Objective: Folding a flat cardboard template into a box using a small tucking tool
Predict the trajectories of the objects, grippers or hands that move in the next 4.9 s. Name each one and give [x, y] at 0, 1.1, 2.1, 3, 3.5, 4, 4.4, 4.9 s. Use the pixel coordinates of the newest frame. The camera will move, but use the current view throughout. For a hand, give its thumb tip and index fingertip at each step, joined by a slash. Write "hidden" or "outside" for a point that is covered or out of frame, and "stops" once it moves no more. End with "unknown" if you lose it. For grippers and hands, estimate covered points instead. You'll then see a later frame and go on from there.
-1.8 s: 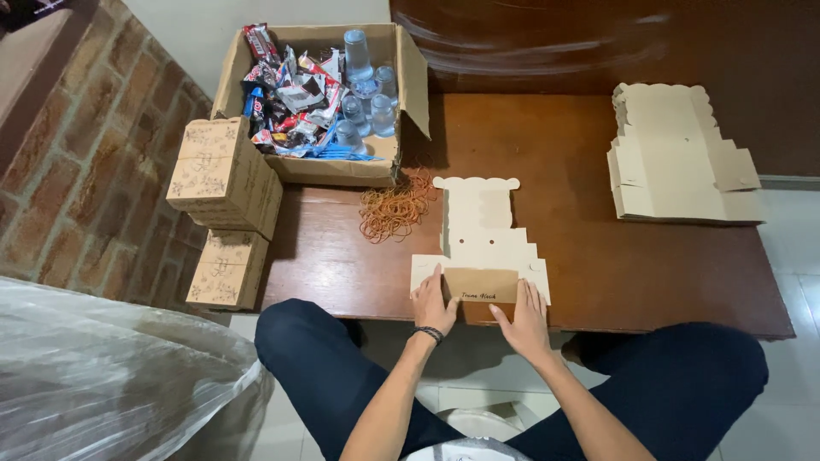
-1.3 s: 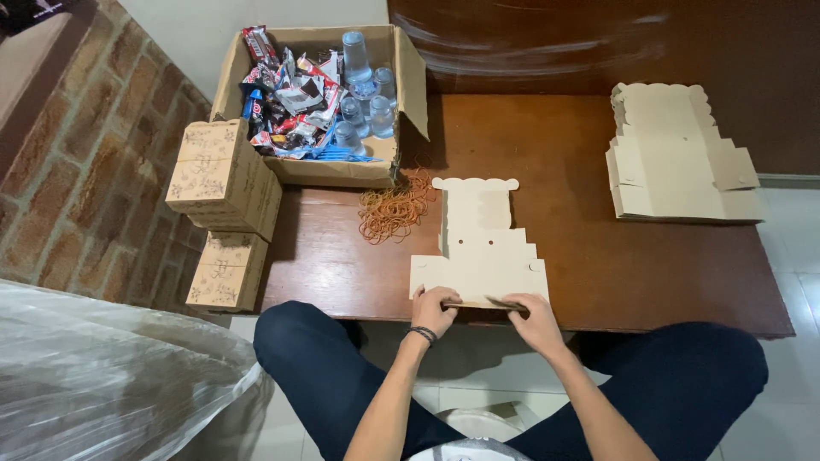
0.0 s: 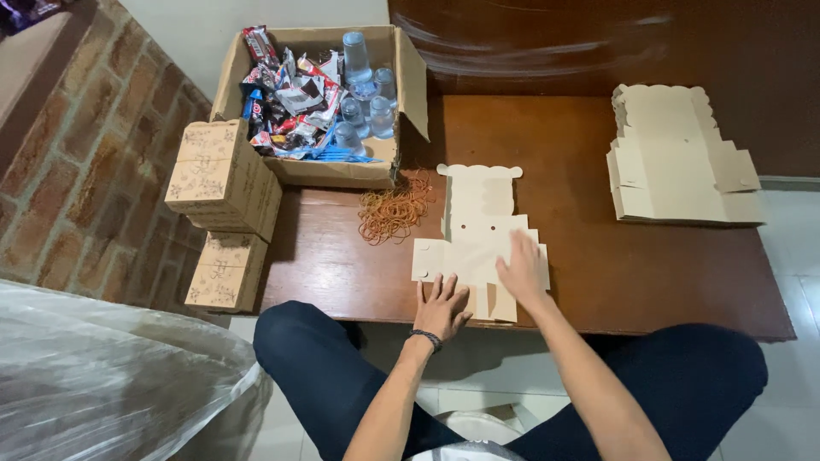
scalloped cardboard box template: [480, 243] [482, 246] [483, 247] [486, 266] [484, 268] [488, 265] [481, 281] [481, 283]
left hand: [470, 313]/[467, 291] [468, 314]/[467, 292] [471, 315]/[466, 290] [447, 293]/[442, 257] [466, 302]/[447, 261] [473, 306]/[447, 264] [449, 282]/[440, 263] [463, 310]/[461, 281]
right hand: [497, 259]/[508, 232] [512, 234]/[512, 230] [511, 241]/[518, 235] [524, 252]/[510, 249] [533, 255]/[516, 243] [535, 274]/[528, 270] [526, 281]/[506, 273] [490, 272]/[505, 257]

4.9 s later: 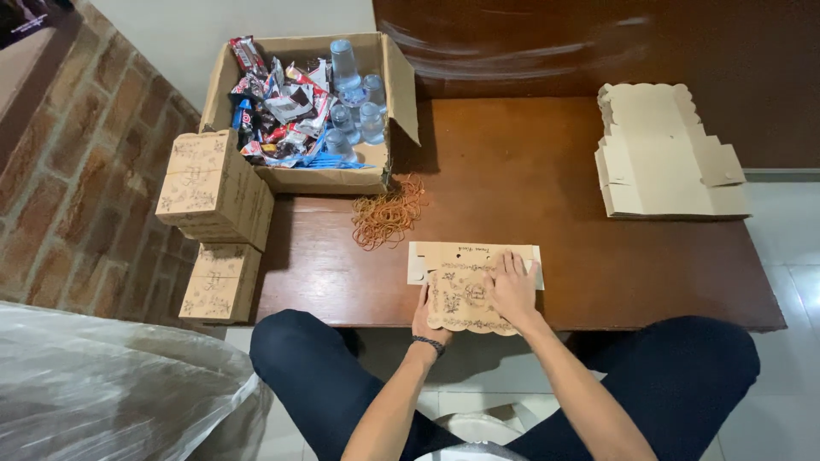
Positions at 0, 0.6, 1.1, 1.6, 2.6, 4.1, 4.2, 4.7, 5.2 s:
scalloped cardboard box template: [475, 284] [475, 285] [475, 285] [475, 283] [474, 282] [475, 278] [475, 277] [475, 262] [473, 268]
right hand: [483, 273]/[498, 257] [455, 263]/[475, 246] [428, 263]/[440, 244] [431, 263]/[442, 243] [490, 262]/[496, 245] [498, 276]/[484, 268] [499, 259]/[489, 254] [494, 204]/[490, 206] [483, 238]/[475, 233]

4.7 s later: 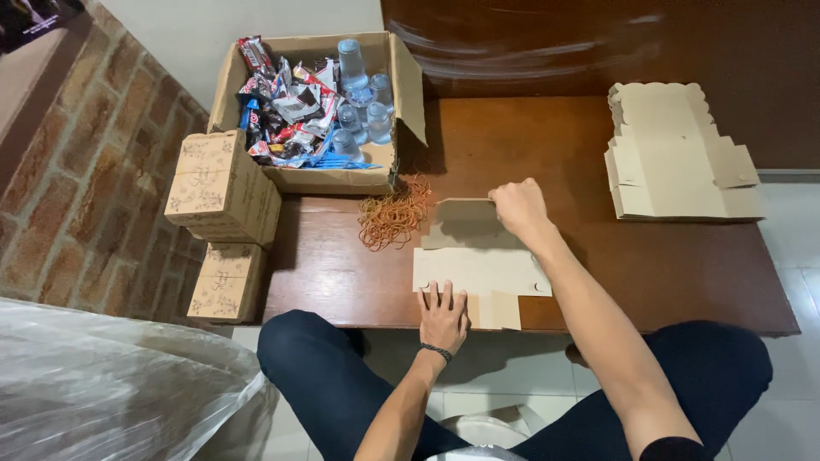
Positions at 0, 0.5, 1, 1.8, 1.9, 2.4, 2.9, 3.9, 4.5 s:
left hand: [463, 313]/[465, 292] [462, 313]/[464, 292] [463, 312]/[465, 292] [462, 312]/[465, 292] [463, 312]/[466, 293] [462, 312]/[465, 293] [462, 311]/[466, 293] [463, 311]/[464, 291] [469, 274]/[466, 236]
right hand: [501, 206]/[496, 207] [489, 239]/[481, 234] [461, 274]/[479, 243] [478, 238]/[495, 221] [473, 238]/[490, 221] [446, 237]/[460, 221] [429, 236]/[439, 221] [511, 231]/[520, 218] [551, 267]/[560, 259]

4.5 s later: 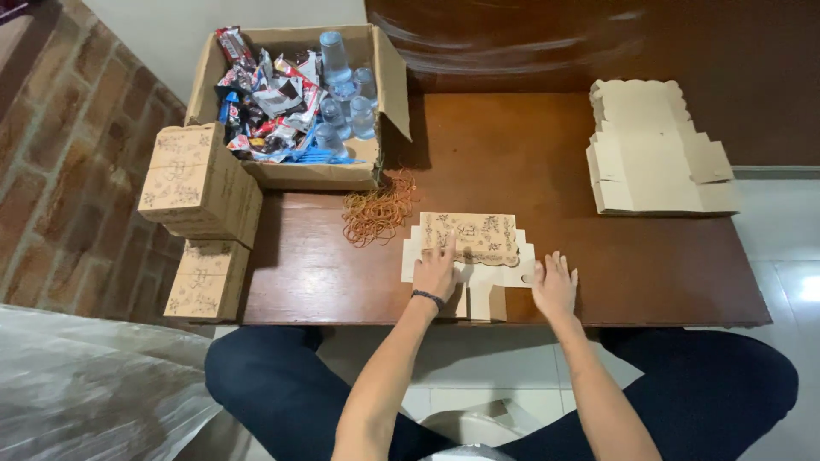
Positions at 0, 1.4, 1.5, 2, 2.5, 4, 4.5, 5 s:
scalloped cardboard box template: [469, 261] [460, 255] [459, 248] stops
left hand: [456, 271]/[453, 233] [436, 204]/[436, 206] [439, 195]/[432, 191] [459, 258]/[451, 236] [443, 314]/[439, 286] [429, 291]/[425, 296] [441, 287]/[420, 262] [487, 334]/[498, 297]
right hand: [536, 263]/[545, 256] [477, 287]/[503, 263] [476, 287]/[502, 263] [478, 289]/[501, 264] [479, 290]/[500, 266] [500, 293]/[504, 309] [504, 289]/[510, 305] [516, 283]/[520, 281]

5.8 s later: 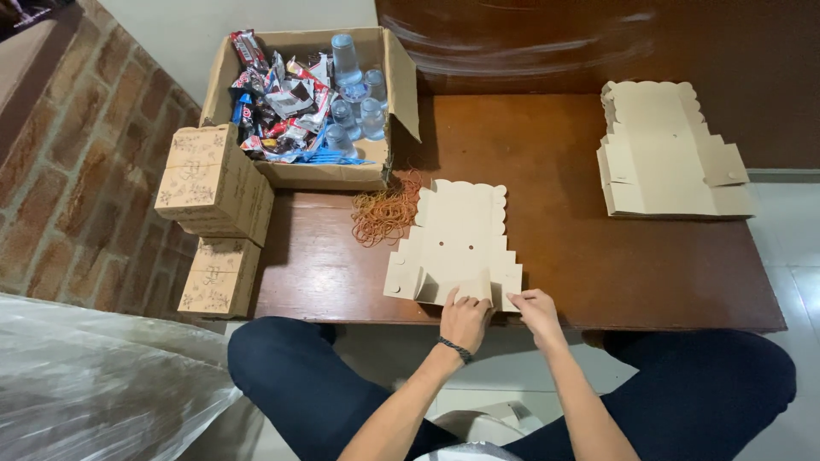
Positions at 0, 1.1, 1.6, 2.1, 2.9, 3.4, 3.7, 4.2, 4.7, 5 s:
left hand: [492, 310]/[486, 308] [484, 297]/[479, 306] [483, 298]/[480, 305] [486, 298]/[481, 298] [485, 300]/[487, 292] [483, 305]/[484, 295] [482, 303]/[484, 298] [478, 304]/[481, 287] [478, 301]/[481, 290] [475, 300]/[479, 282]
right hand: [508, 296]/[516, 297] [487, 295]/[487, 302] [491, 297]/[487, 304] [491, 299]/[487, 302] [492, 297]/[487, 300] [491, 300]/[487, 302] [491, 301]/[486, 303] [483, 300]/[487, 305] [481, 298]/[489, 307] [488, 298]/[495, 308]

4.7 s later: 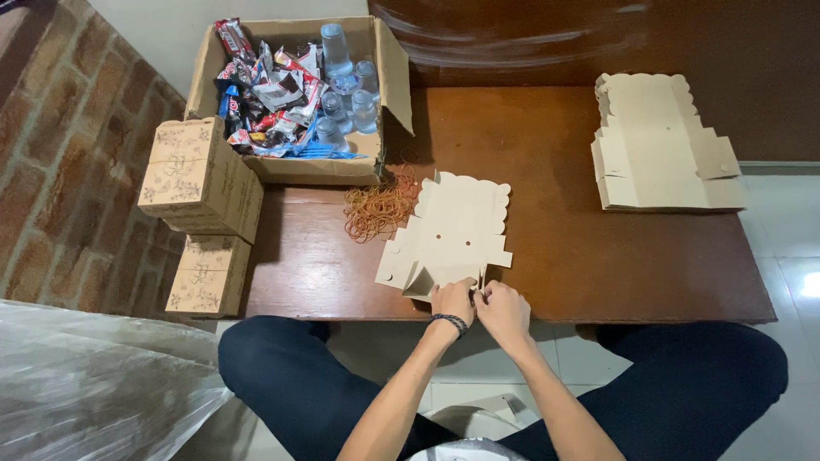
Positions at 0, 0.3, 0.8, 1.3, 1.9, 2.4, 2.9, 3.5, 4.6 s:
scalloped cardboard box template: [451, 241] [453, 241] [462, 239] stops
left hand: [473, 297]/[476, 285] [470, 296]/[474, 278] [442, 283]/[423, 267] [414, 290]/[401, 282] [426, 288]/[410, 285] [422, 280]/[401, 286] [431, 300]/[431, 305] [441, 297]/[437, 301] [439, 297]/[439, 295]
right hand: [477, 294]/[484, 303] [483, 294]/[491, 304] [505, 286]/[518, 287] [437, 312]/[430, 288] [426, 303]/[435, 303] [449, 295]/[448, 296] [439, 304]/[446, 301] stops

